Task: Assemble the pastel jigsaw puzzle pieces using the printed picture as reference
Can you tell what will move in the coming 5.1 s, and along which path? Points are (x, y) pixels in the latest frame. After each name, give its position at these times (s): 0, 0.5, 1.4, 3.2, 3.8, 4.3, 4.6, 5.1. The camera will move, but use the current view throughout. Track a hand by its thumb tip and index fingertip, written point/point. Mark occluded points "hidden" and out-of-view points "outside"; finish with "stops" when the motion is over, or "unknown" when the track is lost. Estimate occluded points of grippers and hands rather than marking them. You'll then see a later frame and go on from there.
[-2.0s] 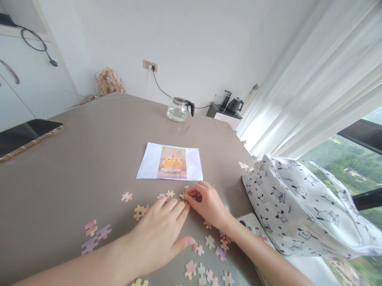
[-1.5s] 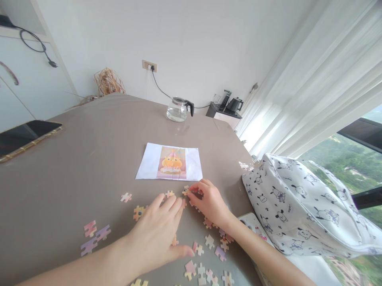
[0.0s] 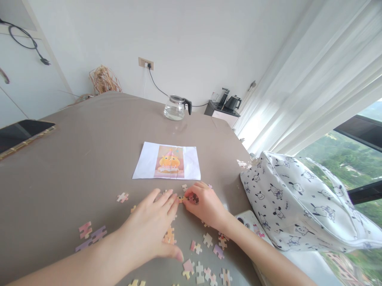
orange puzzle piece with dark dot: (180, 200) (181, 199) (180, 200) (173, 204) stops
left hand: (185, 254)/(180, 203) (187, 254)/(179, 203) (189, 251)/(177, 207) (119, 209)/(129, 209) (128, 215)/(129, 213) (135, 202)/(136, 202) (134, 203)/(134, 206) (134, 205)/(134, 208)
right hand: (188, 199)/(187, 201) (188, 199)/(187, 200) (185, 201)/(182, 206) (189, 210)/(173, 205) (190, 211)/(174, 206) (195, 203)/(182, 197) stops

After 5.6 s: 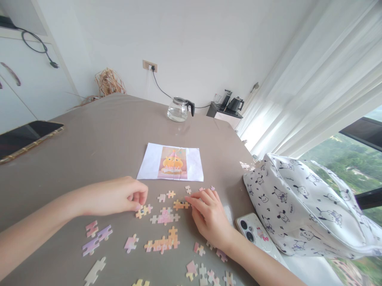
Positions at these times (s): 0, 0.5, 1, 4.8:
right hand: (197, 205)/(184, 201) (198, 205)/(184, 200) (197, 205)/(184, 200) (194, 213)/(183, 207)

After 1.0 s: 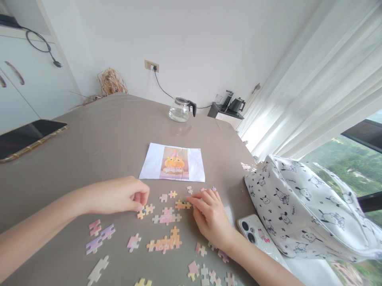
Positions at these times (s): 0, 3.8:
right hand: (199, 206)/(186, 200) (196, 214)/(184, 207)

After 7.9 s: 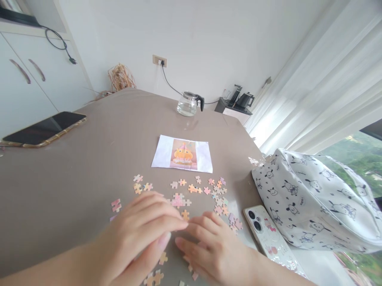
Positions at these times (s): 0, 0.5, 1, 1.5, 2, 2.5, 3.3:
yellow puzzle piece: (163, 258) (166, 249) (168, 248) (174, 236) (177, 232) stops
left hand: (153, 237)/(179, 237) (144, 255)/(161, 249) (160, 252)/(171, 235) (156, 250)/(172, 233) (151, 251)/(170, 233) stops
right hand: (184, 255)/(177, 242) (175, 272)/(174, 253) (177, 249)/(180, 257) (184, 242)/(183, 249) (187, 235)/(182, 239) stops

